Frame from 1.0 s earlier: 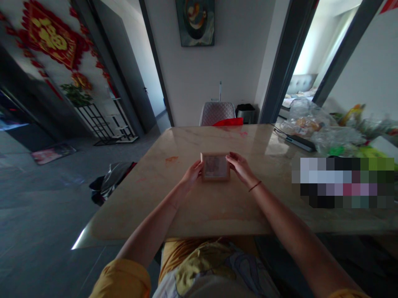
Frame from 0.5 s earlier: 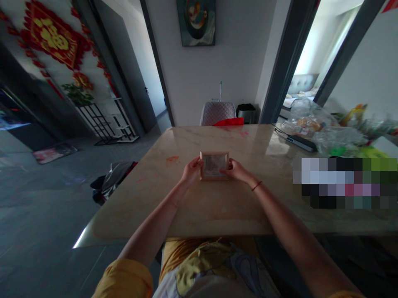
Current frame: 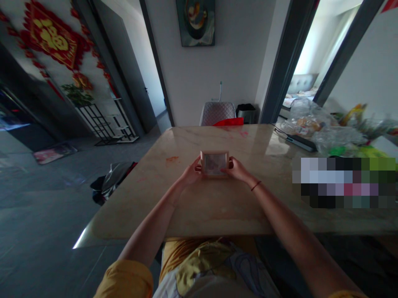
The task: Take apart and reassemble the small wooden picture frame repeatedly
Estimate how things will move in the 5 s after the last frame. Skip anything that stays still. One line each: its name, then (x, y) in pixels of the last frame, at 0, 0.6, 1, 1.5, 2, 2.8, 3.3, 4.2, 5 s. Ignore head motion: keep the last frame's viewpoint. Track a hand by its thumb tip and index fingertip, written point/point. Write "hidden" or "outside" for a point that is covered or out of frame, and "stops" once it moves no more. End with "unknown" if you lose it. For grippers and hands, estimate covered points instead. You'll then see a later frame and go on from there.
left hand: (207, 176)/(203, 155) (207, 176)/(207, 162) (206, 173)/(207, 172) (206, 170)/(206, 168) (195, 153)/(192, 171) (191, 152)/(192, 170) (210, 172)/(203, 163) (212, 179)/(208, 164) (211, 179)/(210, 166)
right hand: (220, 170)/(225, 163) (224, 164)/(226, 159) (224, 164)/(226, 169) (224, 163)/(227, 166) (242, 148)/(239, 166) (233, 153)/(235, 172) (227, 162)/(228, 167) (223, 166)/(223, 163) (225, 164)/(226, 167)

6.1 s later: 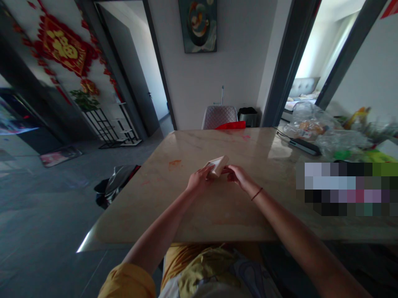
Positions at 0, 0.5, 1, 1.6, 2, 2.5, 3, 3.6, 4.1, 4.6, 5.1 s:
small wooden picture frame: (217, 166) (221, 167) (217, 165) (217, 167) (225, 170) (223, 170) (221, 171) (221, 170) (216, 173) stops
brown backing board: hidden hidden (218, 167) (217, 167) (225, 170) (223, 170) (221, 171) (221, 170) (216, 172) (219, 167) (240, 155)
left hand: (211, 180)/(214, 166) (215, 181)/(217, 167) (217, 172)/(212, 176) (213, 168)/(212, 169) (219, 174)/(219, 178) (215, 172)/(215, 176) (212, 170)/(212, 174) (209, 164)/(215, 170) (204, 164)/(214, 169) (202, 165)/(214, 170) (203, 166)/(212, 173)
right hand: (226, 167)/(222, 169) (232, 160)/(226, 165) (225, 167)/(225, 165) (225, 164)/(225, 164) (231, 160)/(233, 158) (231, 160)/(231, 163) (231, 161)/(231, 168) (230, 161)/(230, 165) (218, 175)/(218, 167) (222, 166)/(221, 162) (243, 157)/(238, 155)

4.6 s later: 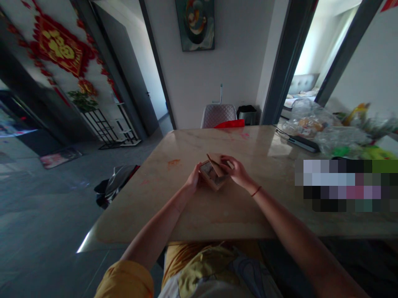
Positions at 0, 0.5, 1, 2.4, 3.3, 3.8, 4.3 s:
small wooden picture frame: (214, 174) (216, 173) (216, 173) (216, 172) (216, 172) (210, 166) (209, 163)
brown backing board: (218, 166) (238, 154) (229, 159) (241, 164) (240, 166) (247, 166) (247, 166)
printed photo: (211, 171) (216, 172) (216, 172) (216, 171) (216, 171) (210, 166) (211, 163)
left hand: (201, 164)/(213, 169) (202, 165)/(211, 172) (201, 164)/(211, 170) (201, 165)/(209, 172) (201, 164)/(211, 170) (199, 160)/(205, 167) (205, 164)/(205, 170)
right hand: (220, 165)/(220, 160) (241, 155)/(237, 153) (232, 158)/(228, 161) (248, 159)/(249, 154) (242, 161)/(240, 158) (220, 167)/(218, 168) (216, 171)/(213, 164)

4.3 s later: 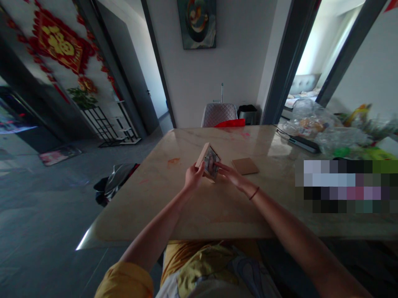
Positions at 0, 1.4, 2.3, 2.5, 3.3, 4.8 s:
small wooden picture frame: (209, 162) (215, 160) (228, 171) (229, 172) (217, 162) (215, 176)
printed photo: (211, 162) (219, 159) hidden hidden (219, 163) hidden
left hand: (204, 163)/(205, 169) (215, 172)/(212, 167) (227, 185)/(224, 171) (229, 187)/(225, 169) (215, 166)/(214, 164) (208, 160)/(215, 173)
right hand: (216, 170)/(212, 163) (227, 160)/(224, 162) (233, 159)/(224, 163) (233, 160)/(225, 162) (232, 158)/(228, 160) (217, 171)/(211, 168)

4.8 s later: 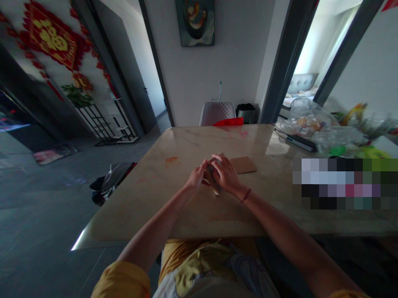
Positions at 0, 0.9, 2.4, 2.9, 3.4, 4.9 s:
small wooden picture frame: (213, 175) (213, 175) (209, 176) (210, 176) (212, 163) (214, 171)
left hand: (206, 159)/(213, 172) (207, 159)/(213, 168) (204, 159)/(208, 164) (205, 160)/(208, 163) (209, 165)/(205, 158) (220, 190)/(222, 176)
right hand: (215, 170)/(209, 167) (213, 169)/(207, 165) (211, 171)/(204, 164) (208, 171)/(205, 167) (225, 161)/(219, 163) (224, 168)/(219, 167)

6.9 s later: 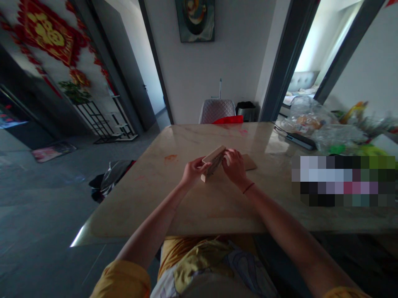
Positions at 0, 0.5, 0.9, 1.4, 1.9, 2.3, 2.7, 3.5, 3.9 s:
small wooden picture frame: (213, 163) (218, 159) (222, 166) (216, 172) (217, 172) (218, 166) (217, 165) (210, 161) (206, 159)
printed photo: (215, 165) (215, 166) (216, 168) (216, 169) (217, 172) (217, 167) (213, 176) stops
left hand: (210, 163)/(210, 161) (215, 169)/(212, 160) (220, 181)/(218, 169) (220, 188)/(219, 172) (221, 190)/(213, 159) (221, 187)/(214, 154) (220, 186)/(217, 162) (202, 162)/(201, 166) (197, 158)/(195, 164)

